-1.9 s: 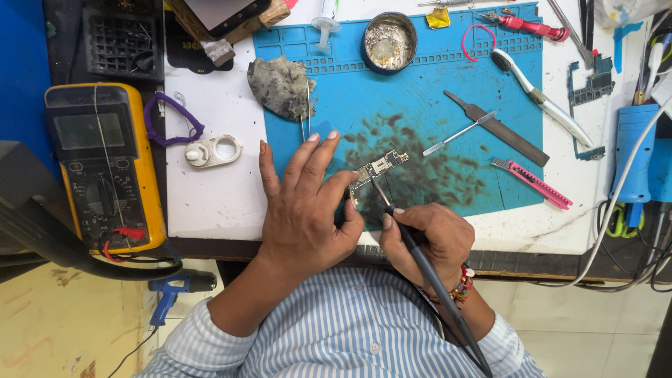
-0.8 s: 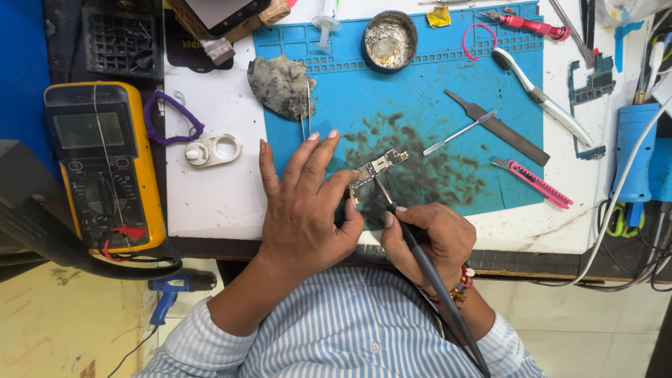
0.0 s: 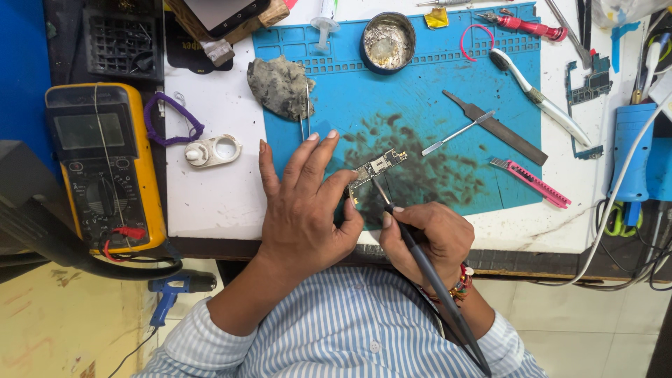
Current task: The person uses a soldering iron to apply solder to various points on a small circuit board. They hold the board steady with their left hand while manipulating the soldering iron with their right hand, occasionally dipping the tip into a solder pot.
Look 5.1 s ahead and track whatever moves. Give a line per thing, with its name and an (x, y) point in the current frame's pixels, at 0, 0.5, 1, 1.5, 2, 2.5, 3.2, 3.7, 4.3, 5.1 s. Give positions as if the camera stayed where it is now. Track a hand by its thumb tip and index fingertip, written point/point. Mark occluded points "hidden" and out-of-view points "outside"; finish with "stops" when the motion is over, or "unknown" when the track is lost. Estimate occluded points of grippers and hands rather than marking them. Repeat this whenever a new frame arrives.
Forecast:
black soldering iron: (426, 268) (426, 267) (426, 268) (426, 267) (426, 268) (428, 268) (427, 268) (432, 268) (436, 268) (445, 261)
right hand: (389, 217)/(402, 214) (389, 216)/(402, 213) (389, 217)/(402, 213) (389, 217)/(402, 214) (390, 217)/(403, 214) (390, 217)/(404, 214) (388, 217)/(401, 214) (396, 218)/(408, 217) (402, 219)/(415, 219) (417, 217)/(433, 209)

